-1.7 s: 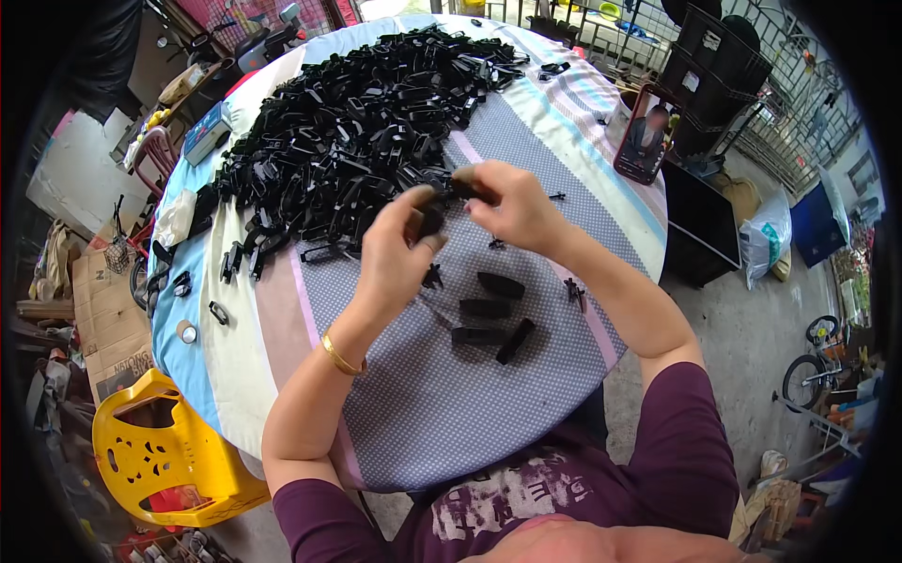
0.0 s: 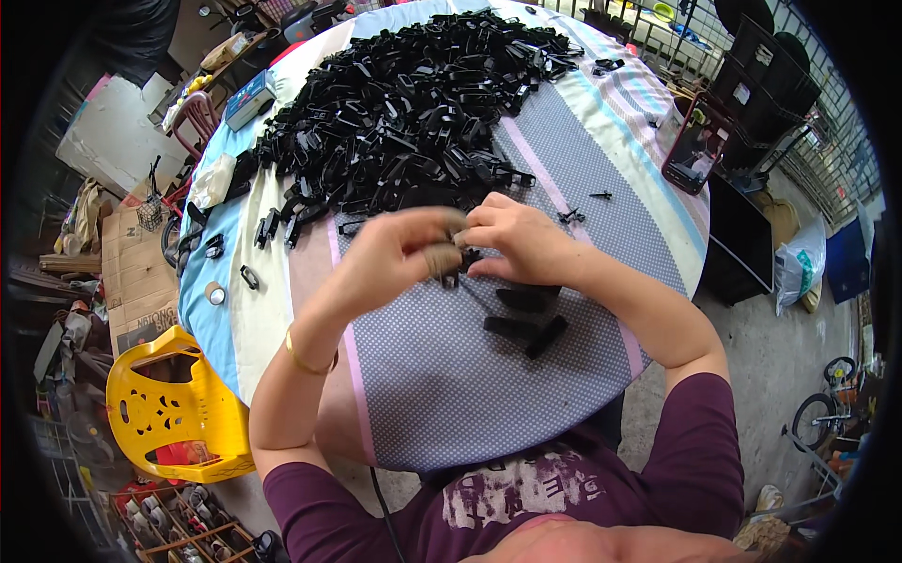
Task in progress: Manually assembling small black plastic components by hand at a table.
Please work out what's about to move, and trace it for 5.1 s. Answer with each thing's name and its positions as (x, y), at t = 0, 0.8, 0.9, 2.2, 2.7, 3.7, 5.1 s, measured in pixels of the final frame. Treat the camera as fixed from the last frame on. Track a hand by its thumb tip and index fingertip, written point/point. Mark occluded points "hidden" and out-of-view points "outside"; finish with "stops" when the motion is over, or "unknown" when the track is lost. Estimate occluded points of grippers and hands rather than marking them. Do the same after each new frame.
black plastic clip: (459, 259) (467, 325) stops
black plastic clip: hidden (460, 237) (459, 238) (464, 262) (461, 217) (466, 233) (440, 260)
left hand: (455, 262)/(463, 234) (458, 256)/(462, 231) (455, 255)/(459, 229) (466, 282)/(483, 250) (453, 236)/(444, 208) (461, 246)/(454, 215) (462, 273)/(444, 206)
right hand: (474, 271)/(469, 244) (507, 177)/(501, 153) (503, 176)/(495, 156) (391, 517)/(355, 532) (476, 201)/(464, 202) (481, 230)/(471, 233) (466, 193)/(460, 167)

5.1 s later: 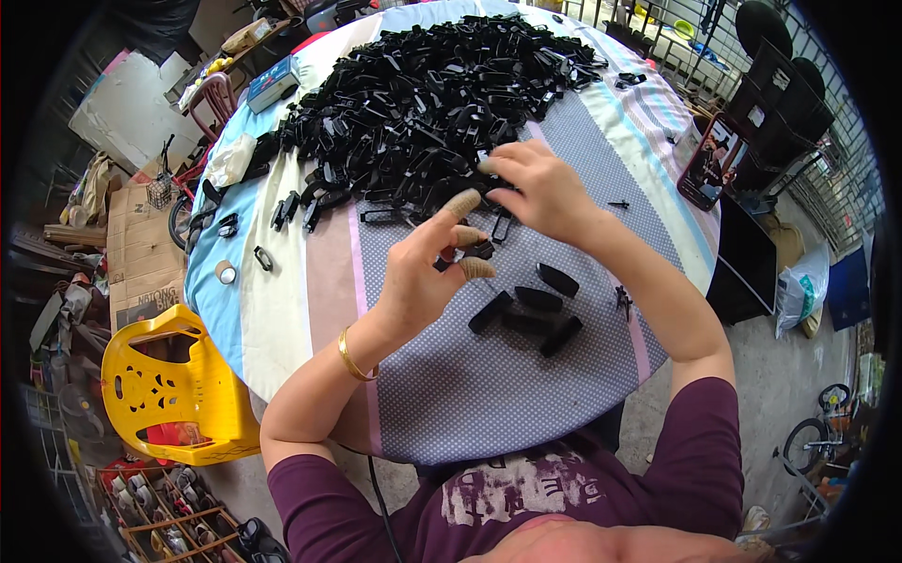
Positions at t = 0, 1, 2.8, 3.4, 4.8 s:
black plastic clip: (465, 252) (498, 292) stops
black plastic clip: hidden (529, 164) (474, 208) (460, 208) (491, 308)
left hand: (487, 266)/(476, 199) (458, 218)/(467, 201) (464, 212)/(453, 169) (479, 225)/(457, 168) (467, 208)/(470, 179)
right hand: (494, 190)/(491, 164) (528, 175)/(512, 141) (478, 228)/(477, 215) (484, 257)/(476, 221) (489, 198)/(483, 177)

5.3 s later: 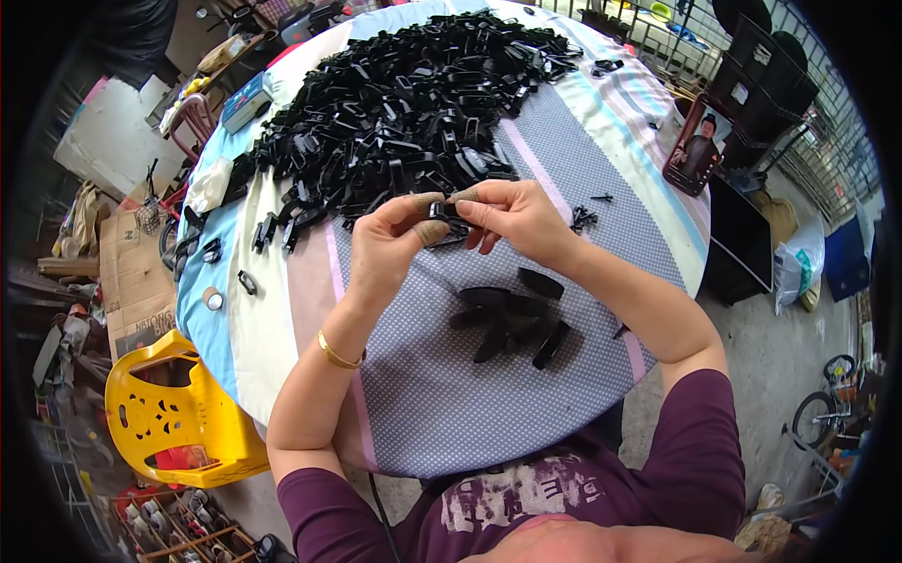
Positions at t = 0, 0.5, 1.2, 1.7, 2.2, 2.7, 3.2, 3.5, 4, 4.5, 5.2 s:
black plastic clip: (447, 214) (456, 219) (473, 334) (473, 334) (473, 334) (473, 334) (473, 334) (473, 334) hidden hidden hidden
black plastic clip: hidden hidden (510, 225) (531, 144) (454, 201) (452, 202) (454, 221) (469, 275) (459, 318) stops
black plastic clip: hidden hidden hidden hidden hidden hidden hidden hidden hidden (427, 178) (446, 190)
left hand: (439, 226)/(437, 197) (436, 219)/(441, 190) (476, 227)/(480, 213) (503, 207)/(509, 188) (442, 212)/(444, 184) (448, 214)/(443, 184) (442, 218)/(451, 196) (476, 293)/(482, 260) (467, 178)/(479, 172) (416, 168)/(411, 150) (441, 209)/(441, 181)
right hand: (458, 205)/(448, 208) (451, 246)/(450, 227) (518, 242)/(520, 218) (524, 155)/(510, 134) (464, 217)/(458, 193) (461, 221)/(461, 195) (450, 251)/(455, 233) (465, 251)/(452, 227) (533, 210)/(530, 200) (477, 195)/(459, 174) (468, 197)/(451, 187)

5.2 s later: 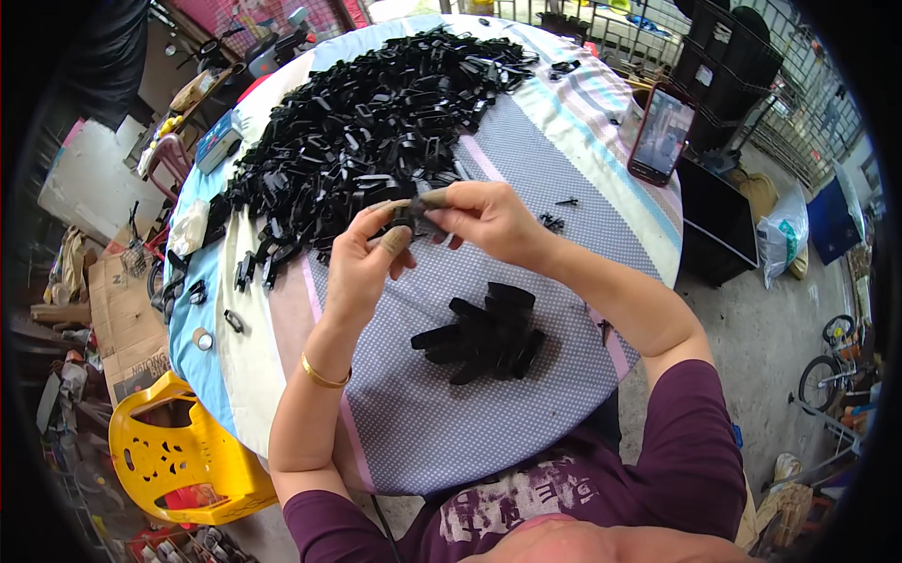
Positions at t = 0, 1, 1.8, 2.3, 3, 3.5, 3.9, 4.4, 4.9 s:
black plastic clip: (410, 215) (429, 235) (444, 314) (444, 314) (444, 314) (444, 314) hidden hidden hidden
black plastic clip: hidden hidden (463, 180) (415, 210) (422, 219) (417, 244) (446, 299) stops
left hand: (408, 234)/(407, 206) (413, 238)/(420, 212) (417, 209)/(430, 192) (399, 230)/(401, 202) (411, 232)/(409, 206) (403, 241)/(407, 217) (452, 295)/(454, 271) (404, 231)/(397, 208) (405, 231)/(400, 205)
right hand: (432, 219)/(416, 211) (423, 265)/(421, 247) (465, 188)/(458, 171) (434, 212)/(418, 199) (429, 226)/(423, 218) (420, 273)/(422, 255) (471, 215)/(471, 192) (430, 197)/(417, 181) (419, 205)/(436, 194)

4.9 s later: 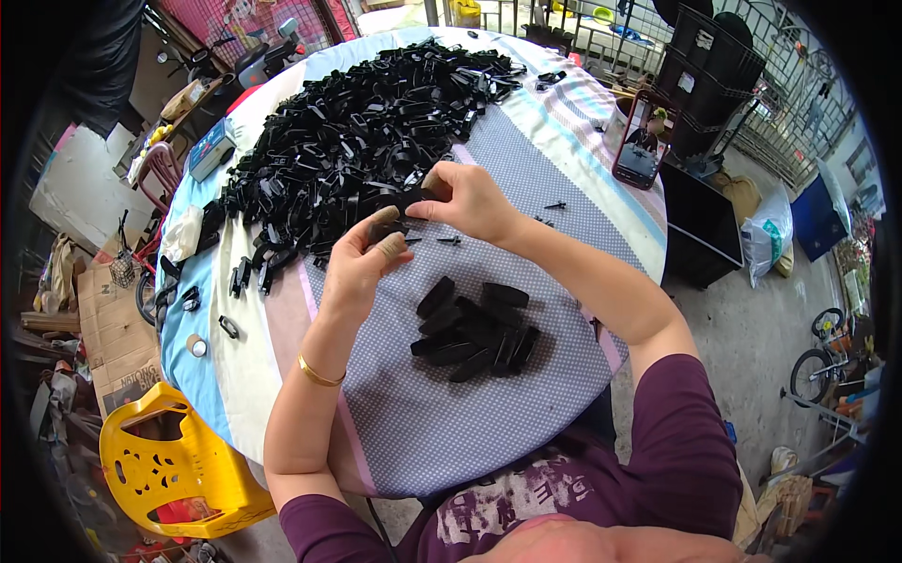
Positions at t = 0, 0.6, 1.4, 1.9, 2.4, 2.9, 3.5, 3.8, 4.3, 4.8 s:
black plastic clip: (386, 229) (404, 226) (413, 230) (407, 240) (448, 292) stops
black plastic clip: hidden hidden hidden hidden hidden (454, 162) (430, 193) (400, 207) (404, 207) (405, 213)
left hand: (401, 235)/(394, 211) (403, 239)/(398, 211) (397, 230)/(396, 206) (406, 241)/(405, 217) (396, 285)/(396, 259) (400, 227)/(408, 213) (407, 204)/(410, 194) (379, 208)/(385, 199) (399, 220)/(395, 195) (387, 207)/(394, 187)
right hand: (413, 210)/(429, 200) (422, 238)/(412, 210) (417, 241)/(422, 220) (421, 269)/(409, 252) (407, 238)/(403, 225) (443, 181)/(438, 171) (433, 172)/(421, 164) (410, 202)/(396, 197) (417, 205)/(407, 201) (406, 243)/(415, 231)

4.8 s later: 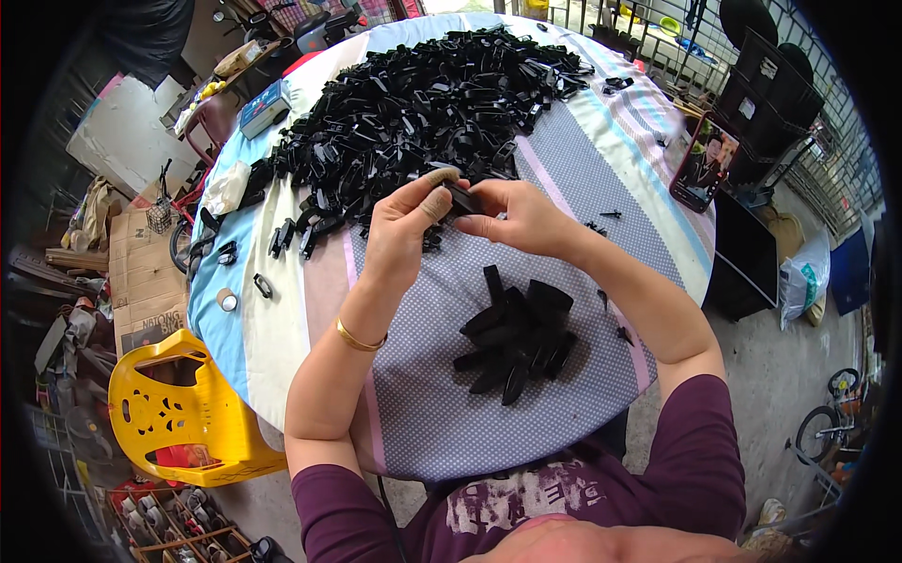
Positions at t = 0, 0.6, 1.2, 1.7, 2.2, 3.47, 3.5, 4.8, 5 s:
black plastic clip: (461, 198) (474, 313) (473, 325) stops
black plastic clip: hidden hidden hidden hidden (464, 184) (452, 234) (451, 234) (458, 236) (464, 244)
black plastic clip frame: hidden hidden hidden (559, 200) (556, 202) (461, 191) (462, 188) (465, 231) (469, 239)
left hand: (443, 191)/(453, 171) (483, 330)/(488, 300) (457, 232)/(459, 216) (476, 200)/(490, 180) (466, 192)/(461, 176) (445, 237)/(449, 208) (449, 237)/(453, 208) (435, 231)/(446, 207) (445, 243)/(456, 221)
right hand: (457, 229)/(467, 218) (415, 268)/(385, 237) (503, 200)/(494, 176) (524, 292)/(512, 256) (573, 232)/(568, 201) (467, 211)/(464, 174) (467, 213)/(464, 172) (457, 264)/(467, 229) (457, 270)/(464, 250)

